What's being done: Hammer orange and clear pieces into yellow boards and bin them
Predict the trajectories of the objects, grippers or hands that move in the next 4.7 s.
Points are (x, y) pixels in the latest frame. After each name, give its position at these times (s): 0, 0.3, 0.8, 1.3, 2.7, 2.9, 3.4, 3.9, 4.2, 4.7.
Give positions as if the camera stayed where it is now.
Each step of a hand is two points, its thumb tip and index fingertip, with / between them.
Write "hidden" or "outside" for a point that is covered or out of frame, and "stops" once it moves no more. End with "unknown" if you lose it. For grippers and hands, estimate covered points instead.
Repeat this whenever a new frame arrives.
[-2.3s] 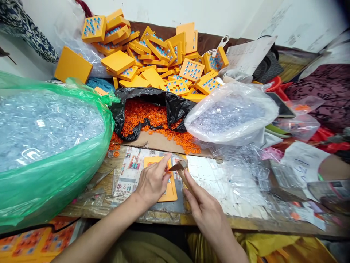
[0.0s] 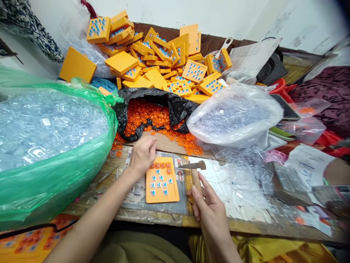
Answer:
hammer with wooden handle: (196, 180) (198, 179) (196, 180) (178, 185) (181, 188) (176, 192) (181, 190) (192, 184) (197, 181) (193, 189)
left hand: (156, 146)/(160, 141) (156, 137)/(160, 138) (157, 142)/(161, 137) (160, 177)/(163, 162) (151, 184)/(155, 171) (152, 185)/(155, 170) (152, 186)/(154, 169) (136, 139)/(142, 137) (145, 137)/(148, 134) (157, 166)/(162, 155)
right hand: (194, 187)/(198, 173) (195, 184)/(200, 172) (194, 187)/(199, 173) (182, 201)/(178, 180) (182, 203)/(182, 183) (178, 208)/(174, 187) (180, 206)/(178, 183) unknown

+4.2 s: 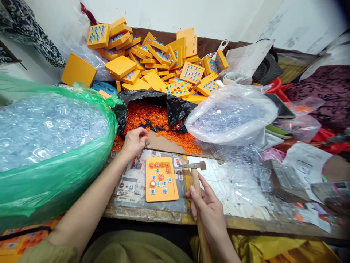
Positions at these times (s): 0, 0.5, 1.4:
hammer with wooden handle: (195, 180) (192, 188) (194, 181)
small orange plastic piece: hidden (159, 166) (158, 183)
left hand: (144, 137)/(147, 135) (156, 165)/(161, 155) (159, 155)/(161, 153)
right hand: (192, 186)/(197, 173) (190, 198)/(193, 181) (192, 191)/(196, 174)

